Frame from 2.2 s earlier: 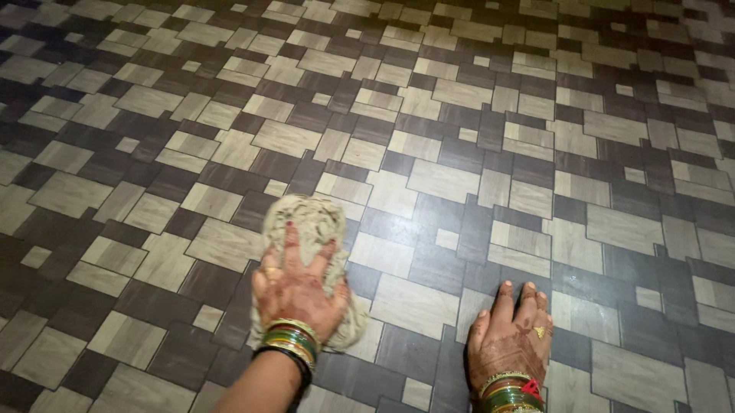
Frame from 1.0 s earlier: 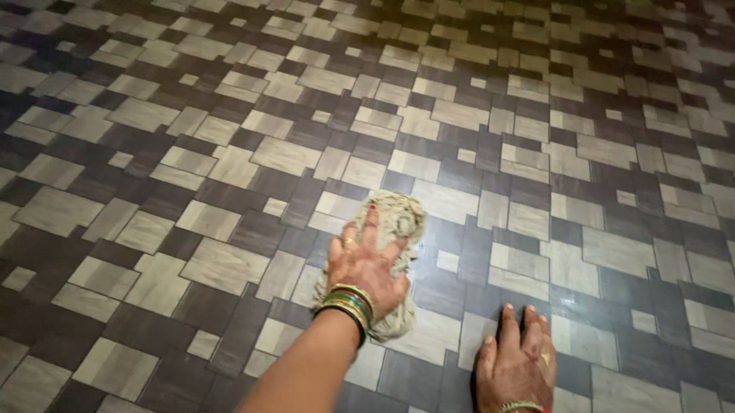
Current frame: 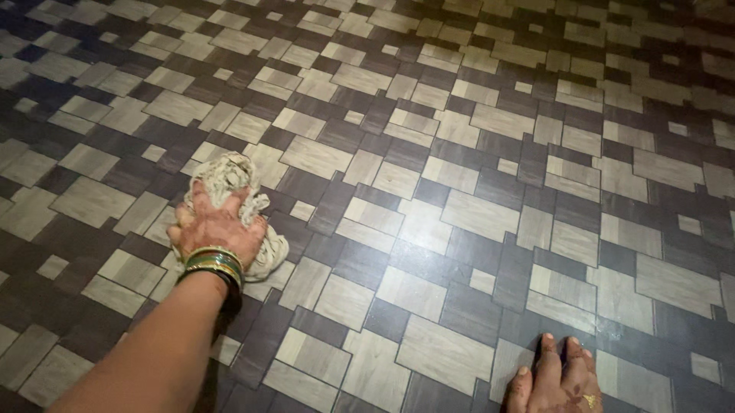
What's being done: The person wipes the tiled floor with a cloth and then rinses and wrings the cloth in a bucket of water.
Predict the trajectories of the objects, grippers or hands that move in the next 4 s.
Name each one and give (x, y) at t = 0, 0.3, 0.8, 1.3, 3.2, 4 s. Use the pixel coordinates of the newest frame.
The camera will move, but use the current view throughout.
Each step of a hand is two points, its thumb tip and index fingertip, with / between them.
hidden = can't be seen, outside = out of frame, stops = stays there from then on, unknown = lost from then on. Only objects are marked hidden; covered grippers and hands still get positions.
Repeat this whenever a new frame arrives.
beige cleaning cloth: (230, 212) (235, 191) (301, 173) (408, 220) (204, 256) (397, 320)
left hand: (263, 225)/(243, 188) (266, 197)/(244, 166) (334, 183)/(317, 152) (444, 244)/(439, 199) (229, 266)/(217, 231) (418, 357)/(422, 307)
right hand: (527, 368)/(550, 339) (530, 371)/(553, 339) (521, 383)/(545, 353) (529, 388)/(550, 357) unknown

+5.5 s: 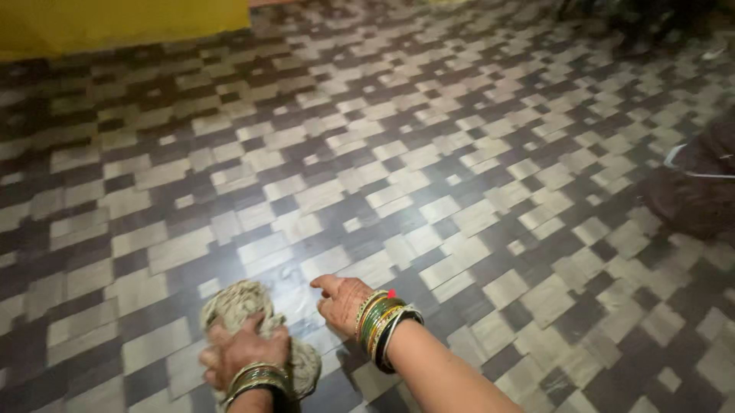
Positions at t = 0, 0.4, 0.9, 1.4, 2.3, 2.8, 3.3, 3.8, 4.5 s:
beige cleaning cloth: (255, 335) (316, 298) (409, 181) (599, 75) outside outside (705, 197) (616, 243) (575, 294)
brown plastic bucket: (695, 184) (695, 184) (695, 184) (695, 184) (695, 184) (731, 163) (662, 180) (602, 231) (534, 281)
left hand: (285, 335)/(262, 320) (312, 293)/(301, 294) (409, 110)/(392, 126) outside/(632, 1) (724, 159)/outside (608, 198)/(594, 178) (587, 187)/(589, 161) (522, 250)/(543, 229) (474, 332)/(452, 312)
right hand: (336, 321)/(319, 297) (366, 273)/(356, 253) (461, 212)/(447, 156) (621, 71)/(615, 57) (734, 116)/outside (675, 179)/(689, 169) (614, 220)/(614, 199) (533, 284)/(528, 263) (495, 370)/(514, 346)

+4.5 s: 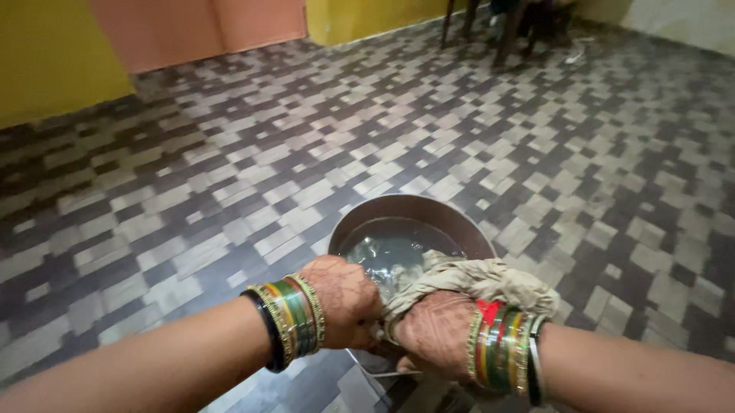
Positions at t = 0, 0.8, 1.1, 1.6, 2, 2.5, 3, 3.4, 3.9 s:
beige cleaning cloth: (471, 285) (473, 320) (469, 320) (465, 297) (434, 273) (460, 308) (456, 304) (459, 283) (415, 280)
brown plastic bucket: (410, 287) (404, 302) stops
left hand: (376, 341)/(358, 324) (396, 302)/(373, 236) (437, 376)/(427, 319) (404, 287)/(396, 264) (355, 225)/(350, 199) (397, 327)/(416, 277) (393, 337)/(385, 313) (370, 336)/(368, 292) (379, 302)/(360, 261)
right hand: (410, 369)/(427, 342) (455, 245)/(439, 226) (504, 371)/(475, 274) (511, 313)/(501, 292) (465, 244)/(454, 220) (494, 400)/(518, 378) (494, 367)/(503, 352) (506, 231)/(505, 250) (451, 293)/(439, 266)

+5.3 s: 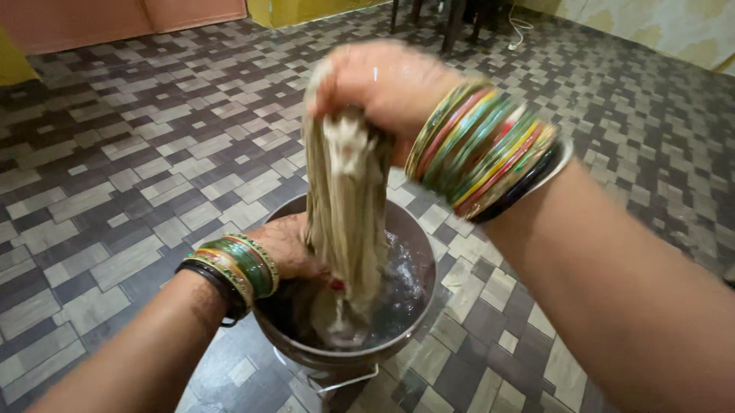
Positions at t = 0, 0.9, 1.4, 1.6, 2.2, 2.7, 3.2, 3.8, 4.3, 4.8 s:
beige cleaning cloth: (347, 212) (345, 288) (352, 279) (344, 266) (362, 187) (370, 163) (343, 265) (363, 298) (359, 266) (382, 286)
left hand: (345, 290)/(361, 245) (316, 262)/(326, 217) (334, 300)/(337, 260) (330, 317)/(334, 267) (346, 313)/(353, 222) (331, 222)/(319, 211) (342, 256)/(355, 205) (332, 285)/(336, 261) (302, 212)/(307, 195) (340, 274)/(332, 251)
right hand: (318, 102)/(316, 106) (371, 253)/(358, 229) (371, 309)/(355, 267) (375, 304)/(376, 295) (372, 83)/(366, 87) (413, 6)/(404, 19) (367, 269)/(368, 231) (384, 279)/(377, 264) (372, 230)/(369, 235) (390, 255)/(381, 221)

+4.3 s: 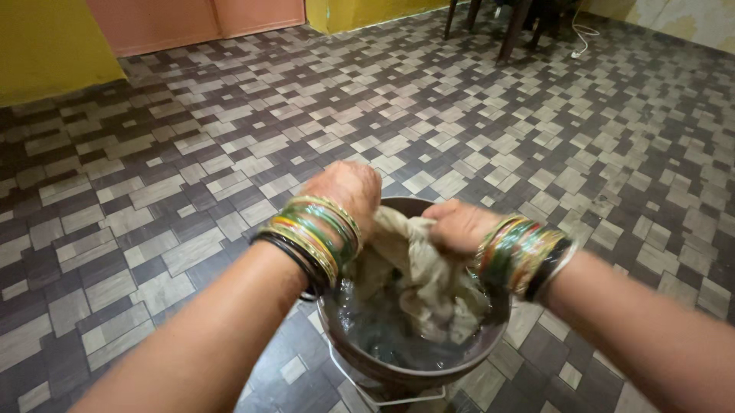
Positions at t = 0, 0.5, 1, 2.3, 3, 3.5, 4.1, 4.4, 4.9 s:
beige cleaning cloth: (413, 270) (435, 292) (399, 283) (417, 213) (418, 240) (445, 165) (416, 219) (488, 234) (415, 202)
left hand: (364, 212)/(369, 196) (394, 275)/(385, 252) (383, 346)/(373, 310) (391, 270)/(394, 196) (412, 306)/(400, 219) (410, 234)/(393, 189) (427, 214)/(443, 105) (484, 254)/(550, 98) (382, 165)/(414, 131)
right hand: (427, 235)/(422, 240) (445, 261)/(437, 227) (431, 305)/(414, 282) (413, 136)/(405, 105) (417, 208)/(401, 186) (517, 67)/(499, 36) (448, 201)/(400, 237) (449, 185)/(411, 170) (470, 186)/(423, 167)

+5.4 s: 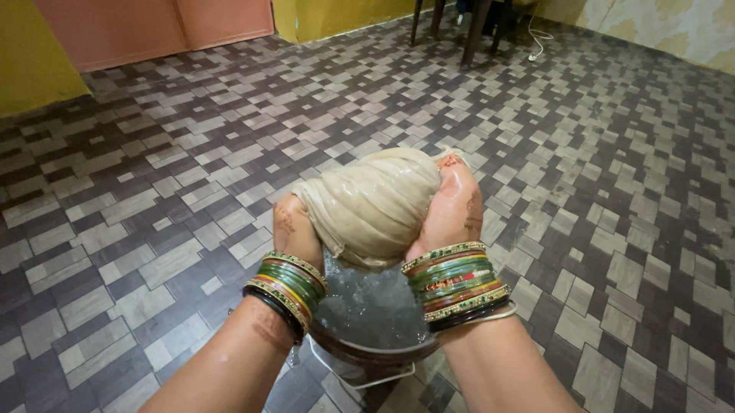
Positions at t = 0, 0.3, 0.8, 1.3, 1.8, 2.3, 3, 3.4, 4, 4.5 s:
beige cleaning cloth: (370, 206) (369, 212) (354, 216) (327, 244) (343, 229) (336, 218) (333, 200) (346, 198) (348, 202) (358, 209)
left hand: (320, 196)/(331, 189) (314, 197)/(341, 195) (326, 192)/(353, 201) (353, 211)/(372, 224) (310, 188)/(331, 193) (309, 150)/(330, 155) (273, 112)/(335, 87) (352, 135)/(345, 118) (361, 196)/(356, 181) (356, 116)/(341, 144)
right hand: (445, 162)/(428, 168) (424, 165)/(415, 179) (376, 188)/(375, 191) (341, 262)/(342, 240) (373, 210)/(366, 219) (326, 274)/(310, 258) (369, 184)/(287, 170) (331, 237)/(330, 237) (334, 234)/(333, 224) (329, 242)/(333, 232)

